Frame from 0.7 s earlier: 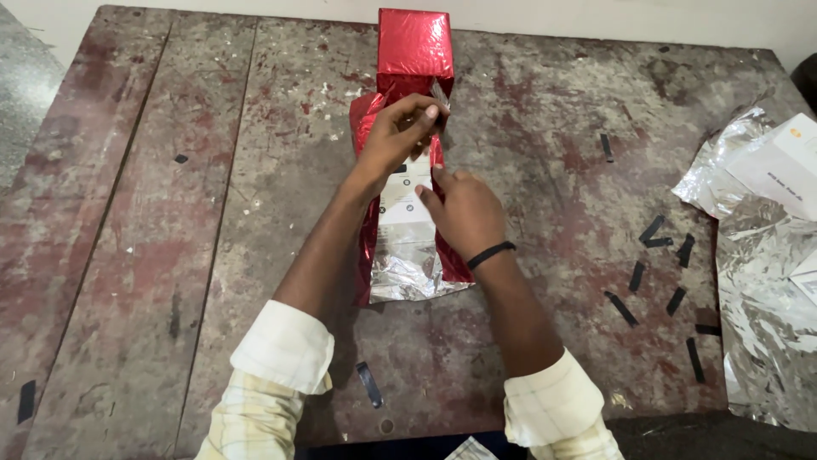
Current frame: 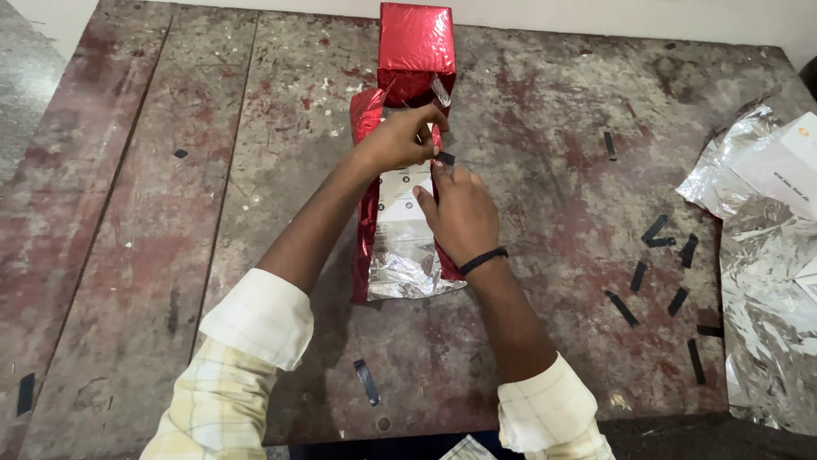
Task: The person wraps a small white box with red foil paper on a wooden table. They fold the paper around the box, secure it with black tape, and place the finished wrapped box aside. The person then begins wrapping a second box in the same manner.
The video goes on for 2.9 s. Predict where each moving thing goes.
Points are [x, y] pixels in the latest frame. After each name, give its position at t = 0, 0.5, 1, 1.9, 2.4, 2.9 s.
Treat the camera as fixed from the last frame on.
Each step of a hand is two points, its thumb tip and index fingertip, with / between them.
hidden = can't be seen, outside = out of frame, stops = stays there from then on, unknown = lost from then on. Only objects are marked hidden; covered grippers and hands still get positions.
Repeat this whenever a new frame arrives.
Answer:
black tape strip: [444, 158] [434, 157] stops
left hand: [433, 152]/[441, 131] [434, 149]/[423, 139] [439, 162]/[416, 122] [431, 157]/[419, 125] [414, 146]/[415, 115] [415, 147]/[410, 101]
right hand: [417, 192]/[436, 166] [417, 190]/[438, 164] [417, 194]/[439, 164] [445, 160]/[445, 162] [438, 154]/[446, 163] [441, 153]/[450, 163]

